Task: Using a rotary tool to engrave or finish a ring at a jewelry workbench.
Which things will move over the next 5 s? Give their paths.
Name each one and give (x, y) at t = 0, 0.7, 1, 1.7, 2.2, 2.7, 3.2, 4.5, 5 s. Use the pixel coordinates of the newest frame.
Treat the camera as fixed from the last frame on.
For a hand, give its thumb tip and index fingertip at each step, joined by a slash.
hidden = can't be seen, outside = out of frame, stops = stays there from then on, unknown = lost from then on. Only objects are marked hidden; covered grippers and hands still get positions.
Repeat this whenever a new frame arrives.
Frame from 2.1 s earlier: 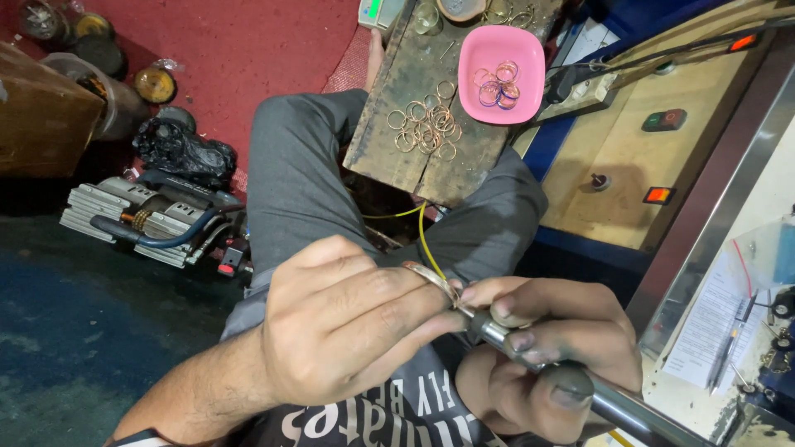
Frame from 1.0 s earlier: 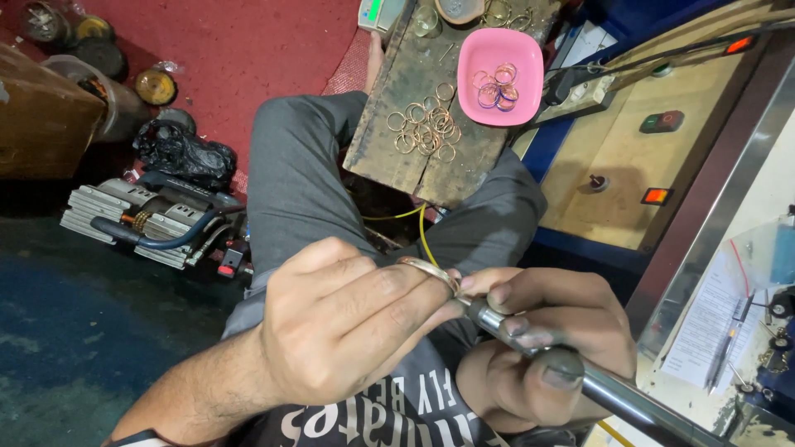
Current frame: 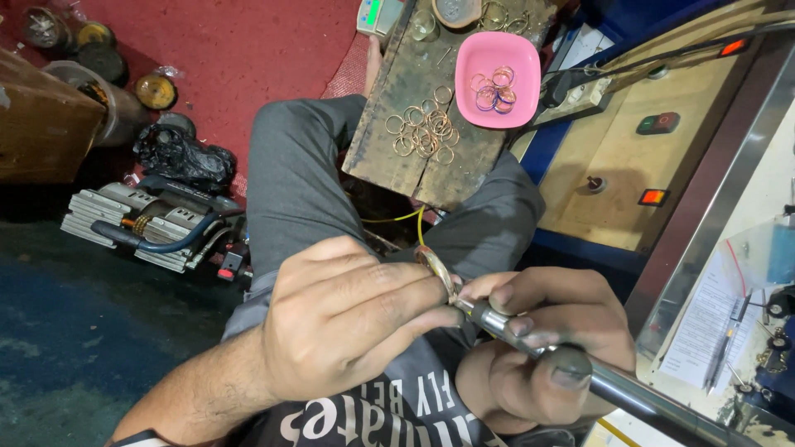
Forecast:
rose-gold ring: (439, 272) (449, 274) (450, 275) (438, 271) (431, 271) (431, 270) (433, 266) (381, 165) (393, 172)
metal rotary tool handpiece: (584, 372) (587, 380) (588, 381) (585, 383) (580, 376) (582, 370) (610, 372) (640, 355) (642, 371)
left hand: (453, 318)/(450, 289) (458, 324)/(452, 293) (456, 325)/(452, 291) (454, 318)/(448, 290) (455, 307)/(441, 285) (456, 308)/(441, 287) (454, 313)/(439, 285) (362, 196)/(374, 176) (389, 220)/(382, 180)
right hand: (567, 346)/(519, 333) (565, 352)/(530, 335) (571, 356)/(528, 338) (534, 333)/(521, 332) (542, 344)/(509, 333) (551, 338)/(508, 320) (588, 352)/(534, 324) (619, 333)/(612, 282) (622, 338)/(618, 298)

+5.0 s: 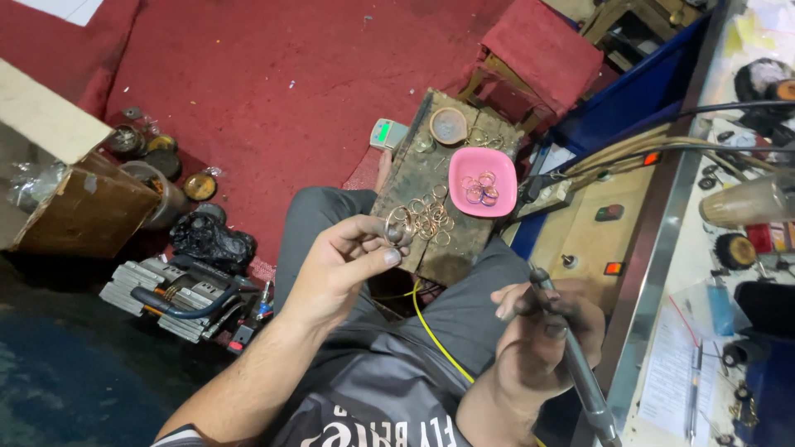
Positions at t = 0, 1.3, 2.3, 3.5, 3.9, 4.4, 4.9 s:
rose-gold ring: (400, 226) (369, 243) (455, 270) (460, 332) (467, 316) (469, 317) (464, 328)
metal rotary tool handpiece: (571, 351) (606, 438) (596, 428) (551, 434) (580, 438) (593, 434) outside
left hand: (396, 259)/(392, 232) (382, 276)/(371, 266) (463, 295)/(458, 288) (463, 374)/(450, 281) (466, 342)/(466, 332) (460, 341)/(462, 312) (464, 359)/(461, 333)
right hand: (554, 326)/(552, 304) (602, 420)/(560, 357) (588, 392)/(561, 358) (505, 386)/(536, 386) outside/(577, 392) (582, 405)/(628, 377) (524, 422)/(512, 394)

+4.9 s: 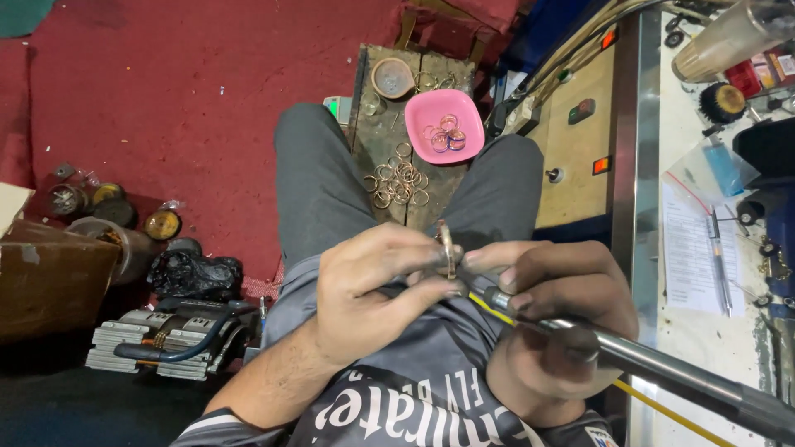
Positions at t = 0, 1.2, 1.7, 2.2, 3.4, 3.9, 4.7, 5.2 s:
metal rotary tool handpiece: (611, 349) (578, 350) (598, 357) (584, 356) (595, 361) (589, 357) (598, 351) (593, 350)
left hand: (458, 286)/(445, 256) (462, 291)/(445, 265) (465, 297)/(455, 257) (462, 291)/(449, 271) (467, 297)/(458, 271) (465, 300)/(459, 277) (462, 298)/(454, 266) (463, 296)/(456, 271)
right hand: (546, 330)/(524, 305) (505, 319)/(508, 308) (532, 329)/(532, 317) (543, 334)/(519, 314) (554, 342)/(531, 320) (557, 344)/(523, 316) (524, 327)/(535, 313) (564, 340)/(536, 311)

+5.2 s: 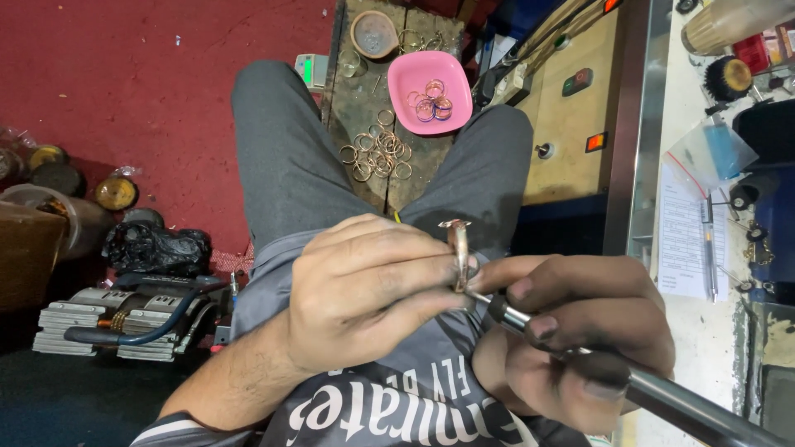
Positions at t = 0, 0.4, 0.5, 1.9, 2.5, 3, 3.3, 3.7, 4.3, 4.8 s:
rose-gold ring: (461, 255) (466, 254) (466, 254) (439, 251) (432, 252) (428, 251) (428, 251) (429, 251) stops
metal rotary tool handpiece: (625, 376) (612, 372) (612, 372) (600, 357) (590, 351) (578, 341) (578, 341) (581, 342) (592, 346) (601, 351)
left hand: (465, 302)/(458, 273) (467, 298)/(459, 270) (467, 299)/(457, 271) (462, 294)/(450, 268) (461, 288)/(449, 259) (456, 283)/(443, 253) (455, 282)/(443, 254) (455, 286)/(444, 257) (454, 288)/(443, 262) (454, 289)/(445, 267)
right hand: (594, 368)/(550, 322) (528, 325)/(550, 361) (536, 336)/(539, 342) (505, 317)/(531, 343) (503, 314)/(524, 348) (495, 312)/(508, 325) (494, 306)/(504, 331) (496, 313)/(520, 337) (510, 307)/(523, 341) (510, 317)/(513, 338)

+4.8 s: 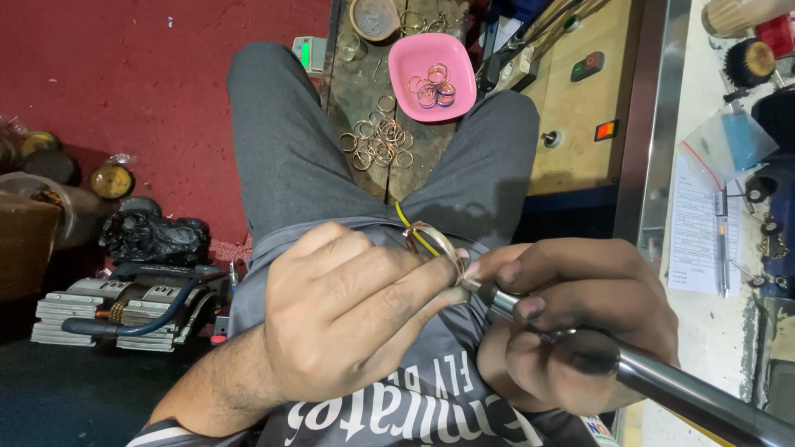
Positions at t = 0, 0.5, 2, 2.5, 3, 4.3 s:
rose-gold ring: (439, 248) (442, 248) (444, 255) (431, 266) stops
metal rotary tool handpiece: (620, 364) (621, 362) (634, 376) (618, 389) (618, 375) (619, 374)
right hand: (519, 323)/(524, 348) (525, 318)/(542, 354) (546, 336)/(543, 318) (503, 320)/(533, 333) (546, 340)/(530, 315) (509, 332)/(531, 325)

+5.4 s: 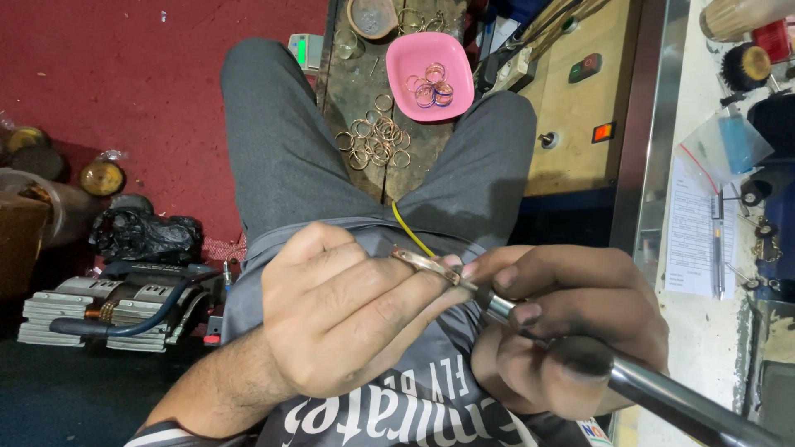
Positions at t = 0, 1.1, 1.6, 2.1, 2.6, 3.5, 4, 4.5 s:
rose-gold ring: (426, 264) (425, 263) (426, 263) (444, 265) (442, 265) (451, 261) stops
metal rotary tool handpiece: (615, 370) (615, 367) (612, 368) (646, 386) (610, 395) (620, 397) (618, 395) (615, 391)
left hand: (464, 286)/(442, 280) (463, 287)/(442, 277) (463, 288)/(441, 278) (470, 314)/(456, 286) (465, 309)/(458, 288) (455, 305)/(458, 289) stops
right hand: (509, 322)/(527, 349) (505, 322)/(528, 308) (504, 333)/(524, 309) (639, 387)/(568, 334) (537, 362)/(552, 350) (555, 360)/(550, 344) (528, 351)/(544, 343) (531, 344)/(542, 336)

